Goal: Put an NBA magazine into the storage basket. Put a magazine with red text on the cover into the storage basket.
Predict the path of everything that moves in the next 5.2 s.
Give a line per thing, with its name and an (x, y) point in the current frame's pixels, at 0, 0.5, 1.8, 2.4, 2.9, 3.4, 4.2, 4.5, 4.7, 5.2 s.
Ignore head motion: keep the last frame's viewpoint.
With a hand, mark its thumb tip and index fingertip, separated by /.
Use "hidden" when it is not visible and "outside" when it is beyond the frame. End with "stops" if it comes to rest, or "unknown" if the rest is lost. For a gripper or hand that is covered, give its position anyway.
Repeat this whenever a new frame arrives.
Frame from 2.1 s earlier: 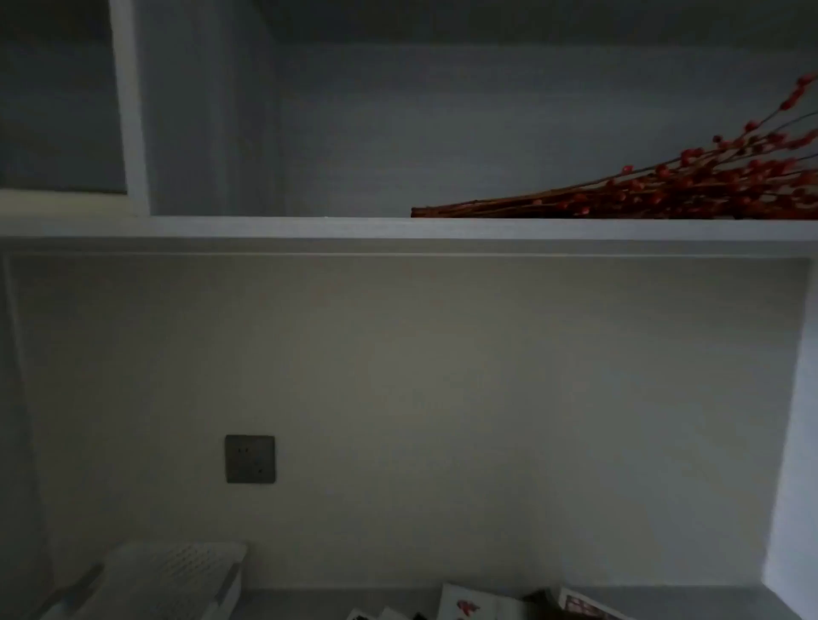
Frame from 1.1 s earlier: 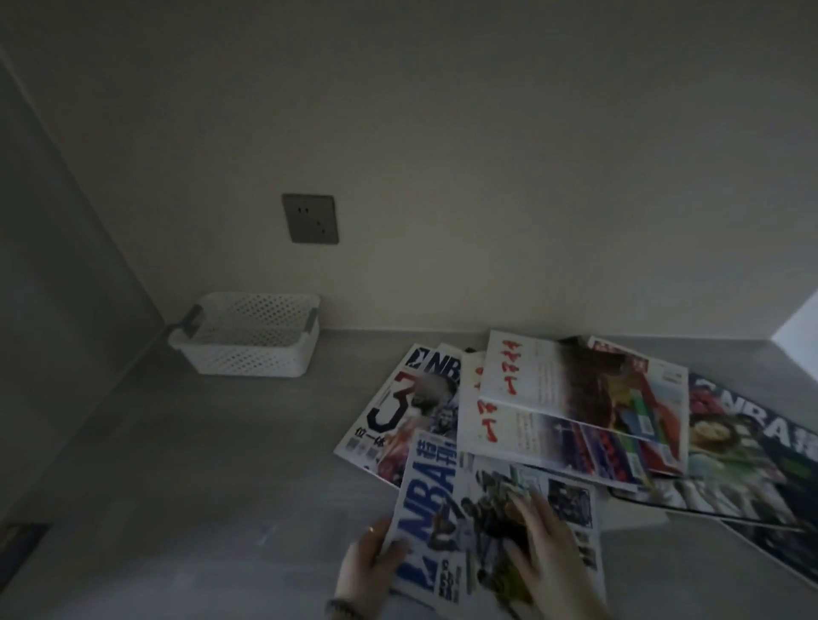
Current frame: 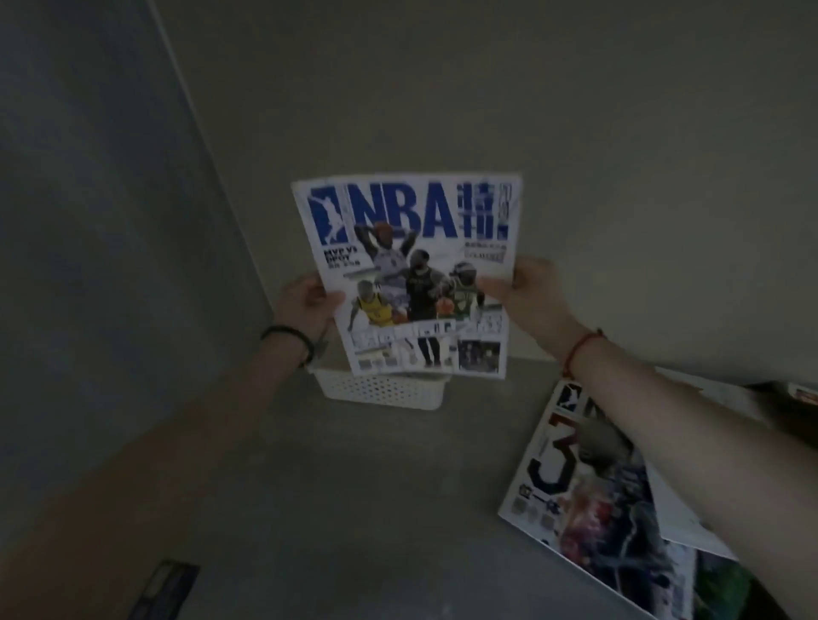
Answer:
NBA magazine with blue title: (412, 275) (377, 264) (391, 287) (391, 287) (379, 281) stops
red-titled magazine with brown picture: (741, 403) (741, 403) (741, 403) (741, 403) (741, 403) (778, 450) (755, 451) (705, 442) (655, 406) (500, 281)
left hand: (339, 296)/(337, 287) (324, 270)/(319, 260) (344, 284)/(335, 294) (343, 285)/(333, 297) (371, 302)/(370, 318) (612, 400)/(618, 419) (807, 466)/(798, 470) (732, 453)/(740, 443) (689, 410)/(690, 378) (442, 305)/(450, 271)
right hand: (479, 283)/(472, 277) (429, 262)/(427, 261) (443, 293)/(444, 297) (444, 293)/(447, 298) (530, 357)/(535, 357) (771, 486)/(777, 461) (804, 517)/(797, 501) (786, 471)/(769, 438) (765, 415)/(780, 371) (567, 321)/(563, 316)

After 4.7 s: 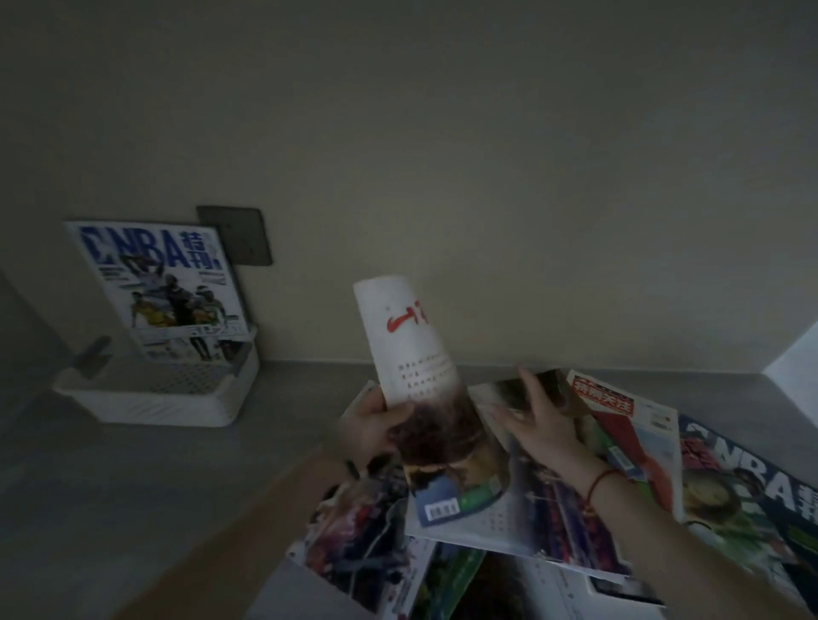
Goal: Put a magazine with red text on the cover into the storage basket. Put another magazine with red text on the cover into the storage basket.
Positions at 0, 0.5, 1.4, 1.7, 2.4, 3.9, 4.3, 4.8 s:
red-titled magazine with brown picture: (428, 403) (218, 285) (152, 285) (168, 297) stops
red-titled magazine with purple picture: (537, 499) (537, 499) (537, 499) (537, 499) (537, 499) (496, 451) (461, 447) (301, 368)
left hand: (411, 406)/(419, 375) (127, 313)/(147, 275) (108, 300)/(78, 311) (115, 298)/(115, 306) (115, 301)/(119, 309) (445, 465)/(441, 460) (446, 472)/(444, 481) (221, 366)/(233, 331)
right hand: (485, 405)/(512, 362) (300, 325)/(298, 319) (227, 309)/(231, 311) (233, 320)/(236, 329) (259, 334)/(263, 338) (521, 501)/(523, 504) (438, 507)/(436, 507) (318, 369)/(360, 318)

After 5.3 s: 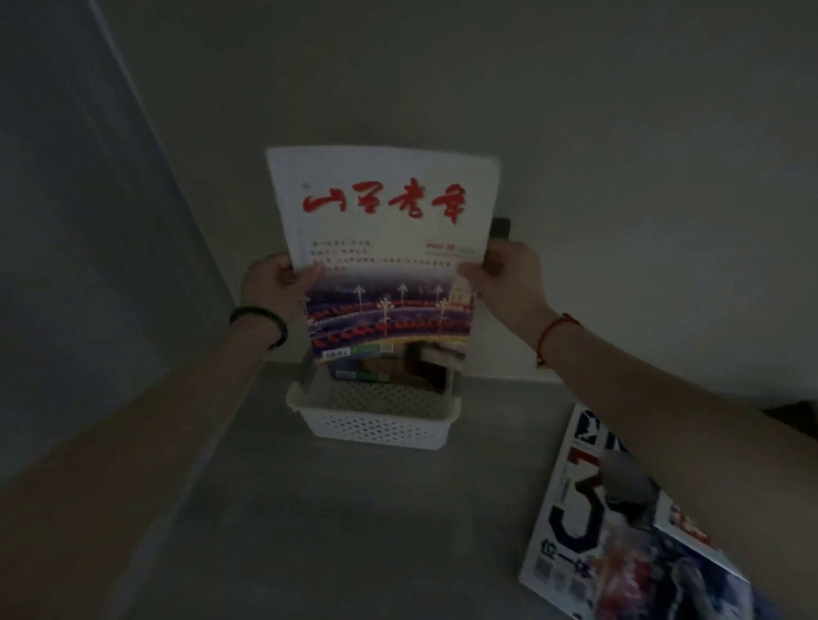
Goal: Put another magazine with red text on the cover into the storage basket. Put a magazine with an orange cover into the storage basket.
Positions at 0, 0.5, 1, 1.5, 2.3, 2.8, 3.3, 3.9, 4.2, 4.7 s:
red-titled magazine with purple picture: (386, 256) (380, 317) stops
magazine with orange cover: (690, 531) (690, 531) (690, 531) (690, 531) (717, 519) (726, 515) (578, 411) (381, 289) (381, 326) (378, 332)
left hand: (319, 265)/(319, 262) (327, 315)/(321, 334) (324, 313)/(310, 314) (406, 351)/(397, 355) (728, 546)/(685, 539) (755, 554)/(731, 534) (612, 435)/(608, 402) (324, 292)/(317, 293) (330, 321)/(325, 328) (328, 324)/(312, 324)
right hand: (466, 265)/(460, 259) (442, 320)/(443, 321) (449, 328)/(455, 328) (578, 413)/(576, 401) outside/(788, 540) (789, 610)/(744, 551) (684, 433)/(670, 400) (445, 293)/(442, 294) (430, 327)/(432, 332) (423, 335)/(428, 335)

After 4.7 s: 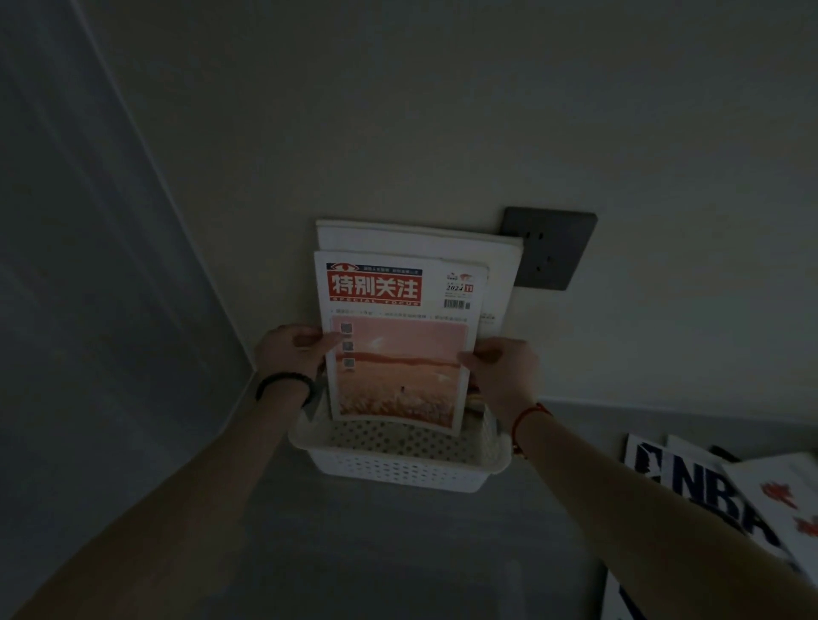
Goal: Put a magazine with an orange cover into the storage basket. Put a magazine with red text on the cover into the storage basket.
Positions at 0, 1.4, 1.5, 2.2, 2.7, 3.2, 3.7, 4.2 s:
magazine with orange cover: (399, 343) (460, 363) (460, 363) (460, 363) (460, 363) (460, 363) (460, 363) hidden
red-titled magazine with brown picture: (782, 501) (817, 526) outside outside (781, 523) (491, 309) (388, 315) (400, 339)
left hand: (341, 334)/(320, 333) outside outside outside outside (416, 314)/(408, 282) (311, 316)/(305, 297) (327, 337)/(313, 332)
right hand: (460, 353)/(465, 351) outside outside outside outside (636, 362)/(617, 329) (471, 322)/(463, 312) (477, 358)/(479, 362)

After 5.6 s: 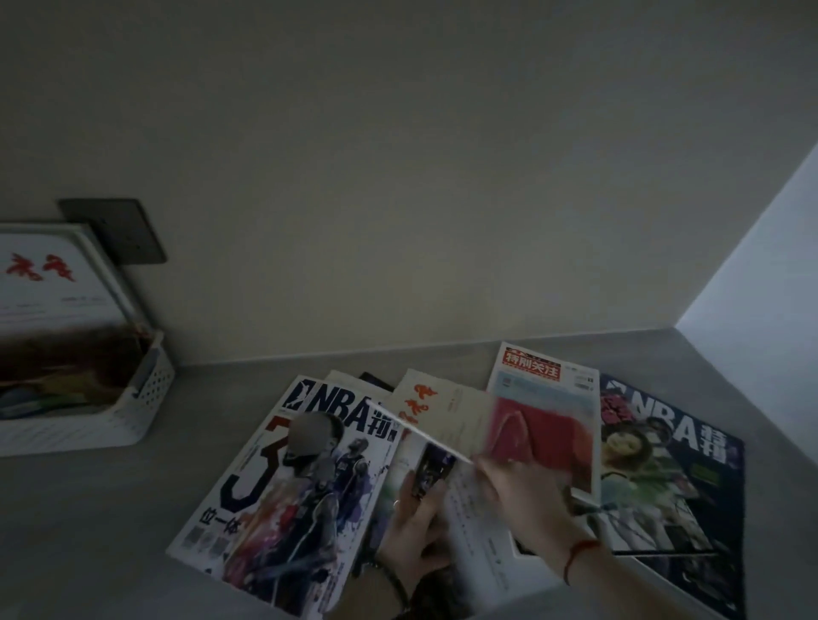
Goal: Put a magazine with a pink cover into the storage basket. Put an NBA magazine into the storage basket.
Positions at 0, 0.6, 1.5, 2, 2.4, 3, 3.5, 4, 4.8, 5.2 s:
red-titled magazine with pink cover: (492, 435) (338, 434) outside (39, 327) (26, 327) (26, 327) (26, 327) (26, 327) hidden hidden
NBA magazine with large number 3: (294, 492) (294, 492) (294, 492) (294, 492) (294, 492) (303, 501) (305, 453) outside (33, 331) (8, 329)
left hand: (451, 480)/(425, 469) (276, 420)/(292, 417) outside outside (102, 481)/(104, 443) (231, 503)/(238, 499) (182, 493)/(192, 458) outside outside outside
right hand: (478, 475)/(472, 466) (385, 437)/(404, 385) (81, 319)/(64, 326) (120, 338)/(123, 338) (196, 492)/(226, 441) (270, 595)/(325, 512) (330, 443)/(381, 427) (61, 280)/(26, 290) (112, 335)/(118, 347) (157, 378)/(151, 365)

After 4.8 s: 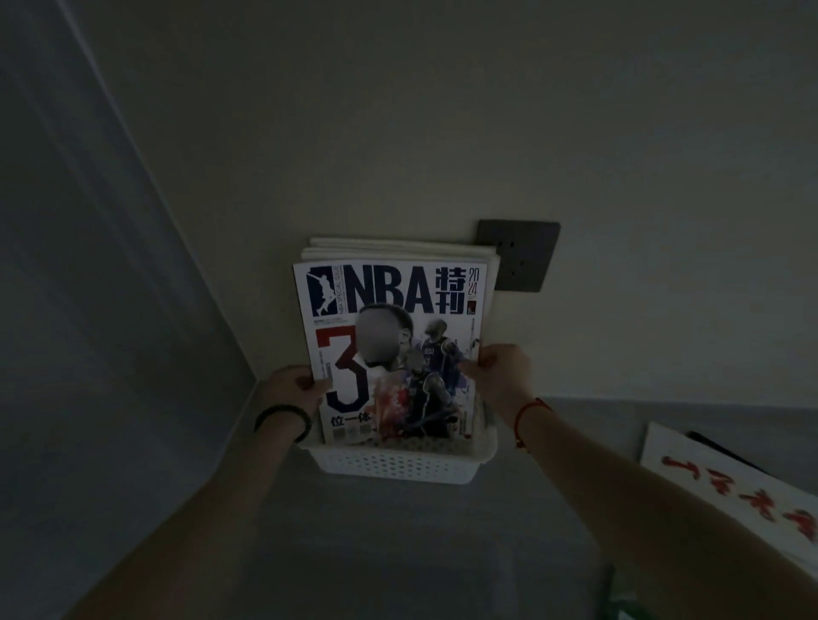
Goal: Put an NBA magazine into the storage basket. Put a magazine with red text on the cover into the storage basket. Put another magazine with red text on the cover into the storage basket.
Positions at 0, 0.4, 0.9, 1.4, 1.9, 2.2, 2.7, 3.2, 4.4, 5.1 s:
red-titled magazine with green landscape: (722, 524) (722, 524) (776, 619) (812, 619) (668, 427) (463, 295) (388, 333) (402, 355) (394, 352) (394, 352)
red-titled magazine with green landscape: hidden hidden hidden (671, 572) (671, 572) (671, 572) (671, 572) (671, 572) (671, 572) (662, 599)
left hand: (327, 380)/(326, 389) (382, 402)/(373, 397) (659, 603)/(613, 548) (719, 566)/(679, 512) (549, 470)/(538, 420) (361, 364)/(347, 357) (314, 377)/(310, 366) (334, 368)/(314, 331) (520, 501)/(520, 464) (664, 601)/(624, 557)
right hand: (459, 363)/(471, 379) (538, 426)/(525, 408) outside outside (728, 474)/(753, 499) (554, 354)/(569, 385) (460, 358)/(468, 377) (451, 370)/(473, 348) (689, 536)/(715, 493) outside

